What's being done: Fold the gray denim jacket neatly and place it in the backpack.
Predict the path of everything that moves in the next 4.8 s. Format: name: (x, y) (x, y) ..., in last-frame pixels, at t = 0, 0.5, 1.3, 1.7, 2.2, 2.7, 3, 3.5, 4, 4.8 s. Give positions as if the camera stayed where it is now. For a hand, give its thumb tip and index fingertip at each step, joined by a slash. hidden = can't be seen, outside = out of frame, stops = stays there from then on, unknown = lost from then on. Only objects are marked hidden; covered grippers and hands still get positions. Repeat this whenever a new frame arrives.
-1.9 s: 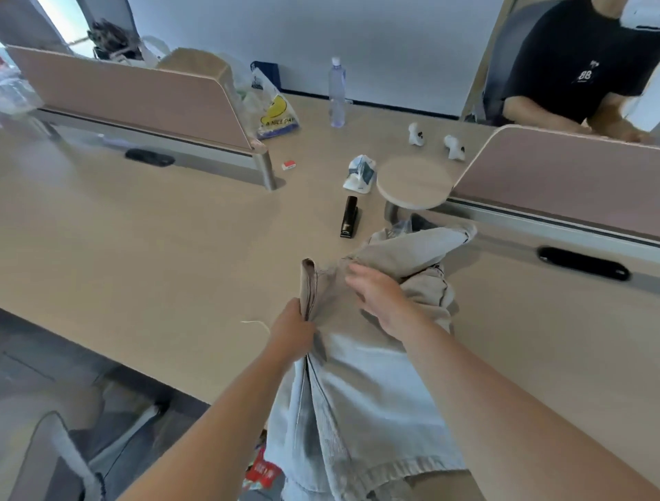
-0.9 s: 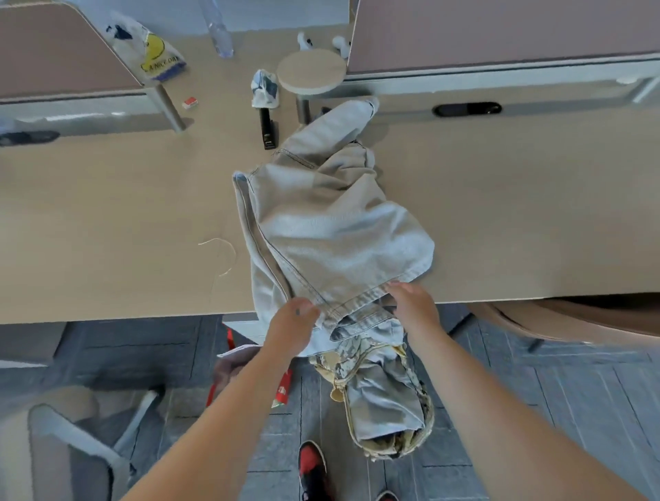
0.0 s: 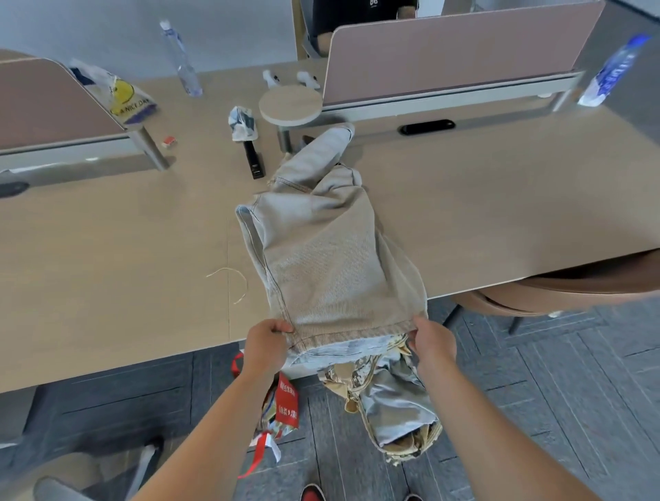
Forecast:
light gray denim jacket: (325, 258) (326, 260) (318, 259) (317, 255) (325, 236) (307, 198) (307, 201) (315, 203) (352, 207) (432, 212)
left hand: (269, 342)/(292, 331) (275, 341)/(281, 335) (269, 304)/(275, 303) (274, 289)/(272, 282) (289, 211)/(283, 208) (278, 136)/(284, 142) (299, 133)/(301, 142) (299, 167)/(301, 166) (342, 162)/(344, 166) (424, 158)/(422, 157)
right hand: (413, 319)/(410, 326) (391, 351)/(388, 361) (391, 317)/(392, 325) (379, 293)/(380, 290) (359, 212)/(359, 212) (314, 140)/(317, 136) (316, 133)/(318, 143) (334, 164)/(334, 162) (388, 176)/(392, 167) (479, 148)/(480, 144)

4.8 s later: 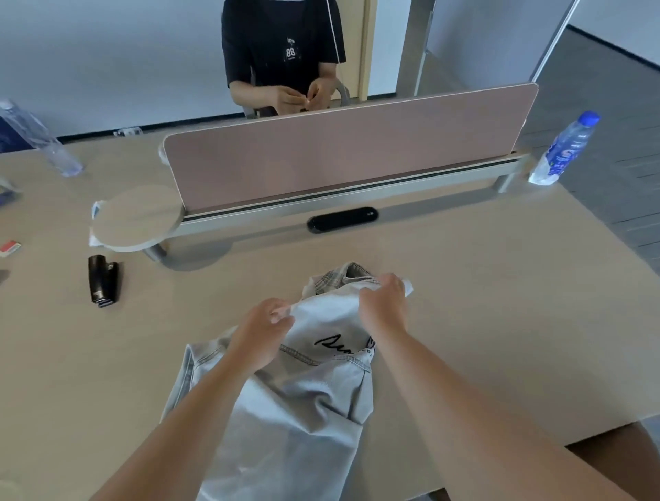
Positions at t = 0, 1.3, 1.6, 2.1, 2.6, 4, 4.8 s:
light gray denim jacket: (294, 405) (306, 385) (298, 393) (312, 367) (325, 351) (324, 346) (301, 367)
left hand: (290, 314)/(290, 308) (293, 296)/(295, 305) (282, 313)/(267, 320) (304, 283)/(292, 272) (364, 253)/(355, 249) (328, 245)/(328, 238) (247, 324)/(244, 306)
right hand: (372, 292)/(378, 278) (354, 265)/(356, 263) (338, 274)/(336, 278) (336, 253)/(332, 253) (377, 258)/(376, 257) (361, 251)/(359, 245) (301, 282)/(295, 281)

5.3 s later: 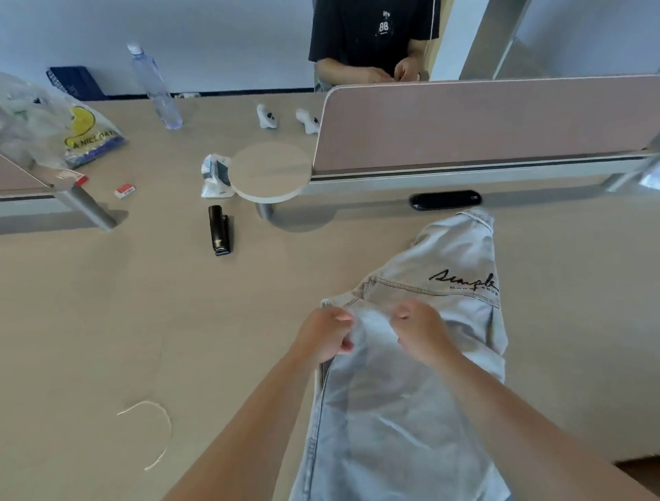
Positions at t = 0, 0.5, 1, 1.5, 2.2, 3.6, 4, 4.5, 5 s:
light gray denim jacket: (407, 374) (408, 358) (396, 395) (407, 418) (405, 418) (405, 440) (421, 491) outside (454, 474)
left hand: (348, 323)/(353, 320) (324, 352)/(328, 359) (333, 380)/(344, 374) (347, 496)/(351, 468) outside/(306, 461) outside outside outside (336, 500)/outside
right hand: (397, 320)/(393, 322) (359, 349)/(355, 329) (442, 419)/(434, 411) outside outside outside/(447, 487) outside outside outside

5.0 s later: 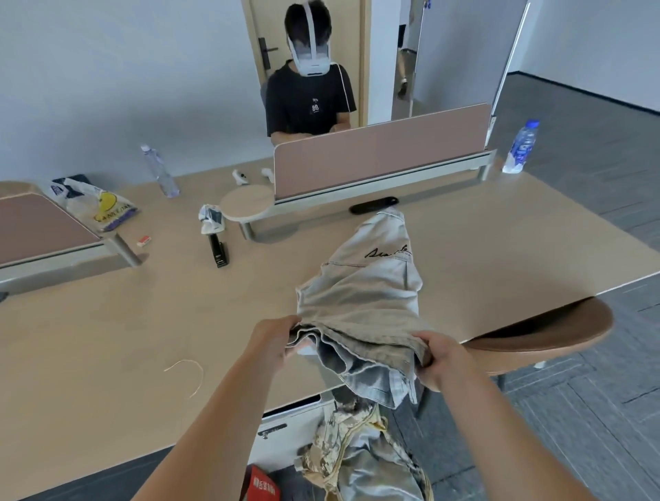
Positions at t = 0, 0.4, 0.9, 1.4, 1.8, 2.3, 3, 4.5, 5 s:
light gray denim jacket: (363, 305) (352, 282) (353, 281) (359, 276) (355, 272) (353, 274) (348, 276) (360, 280) (358, 288)
left hand: (302, 321)/(304, 325) (314, 259)/(313, 258) (326, 267)/(328, 258) (323, 274)/(318, 276) (318, 264)/(322, 261) (314, 278)/(318, 275) (303, 311)/(301, 298) (333, 229)/(331, 230) (355, 261)/(362, 258)
right hand: (405, 335)/(402, 336) (416, 251)/(413, 256) (394, 290)/(392, 283) (397, 258)/(396, 260) (390, 270)/(390, 262) (372, 287)/(373, 279) (376, 311)/(389, 309) (410, 255)/(418, 258) (379, 275)/(400, 266)

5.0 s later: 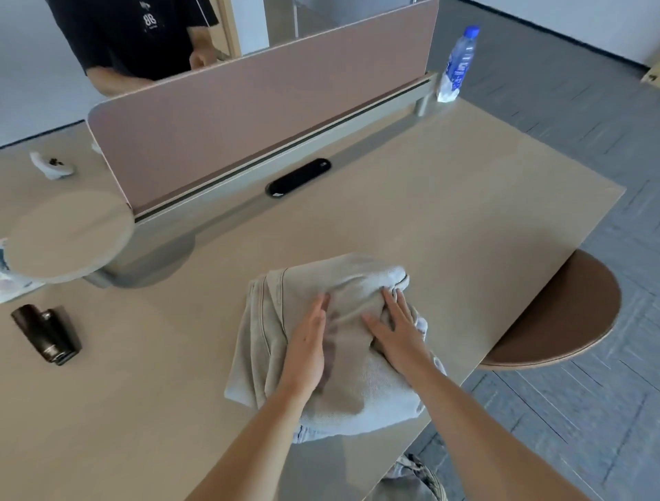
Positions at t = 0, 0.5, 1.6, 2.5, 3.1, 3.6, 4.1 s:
light gray denim jacket: (335, 346) (339, 347) (336, 347) (340, 362) (356, 371) outside hidden
left hand: (322, 311)/(328, 294) (310, 312)/(335, 319) (300, 344)/(275, 315) (301, 374)/(282, 318) (281, 349)/(252, 270) outside unknown
right hand: (360, 315)/(381, 285) (388, 292)/(365, 296) (363, 321)/(393, 293) (362, 351)/(388, 307) (395, 347)/(438, 245) outside/(655, 305) outside

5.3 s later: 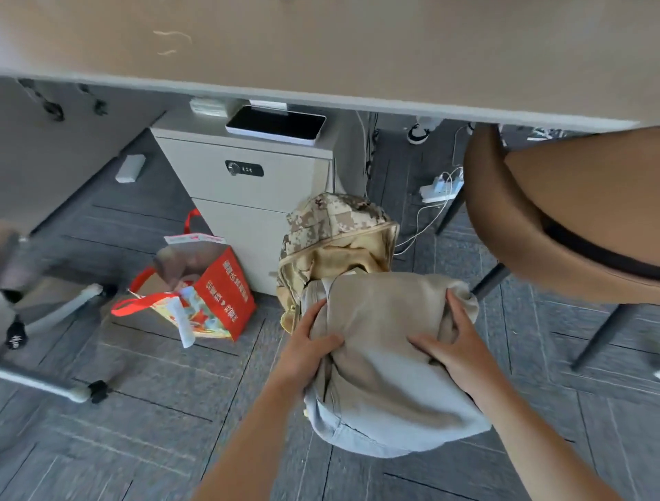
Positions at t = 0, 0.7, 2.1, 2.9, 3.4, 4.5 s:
light gray denim jacket: (387, 359) (335, 333) (335, 344) (357, 348) (352, 351) (349, 341)
left hand: (346, 337)/(332, 298) (305, 324)/(298, 292) (318, 288)/(316, 290) (333, 319)/(324, 306) (321, 342)/(325, 337) (336, 361)/(332, 348)
right hand: (406, 336)/(447, 285) (338, 308)/(365, 262) (351, 284)/(352, 283) (372, 296)/(368, 288) (398, 317)/(395, 344) (365, 367)/(375, 347)

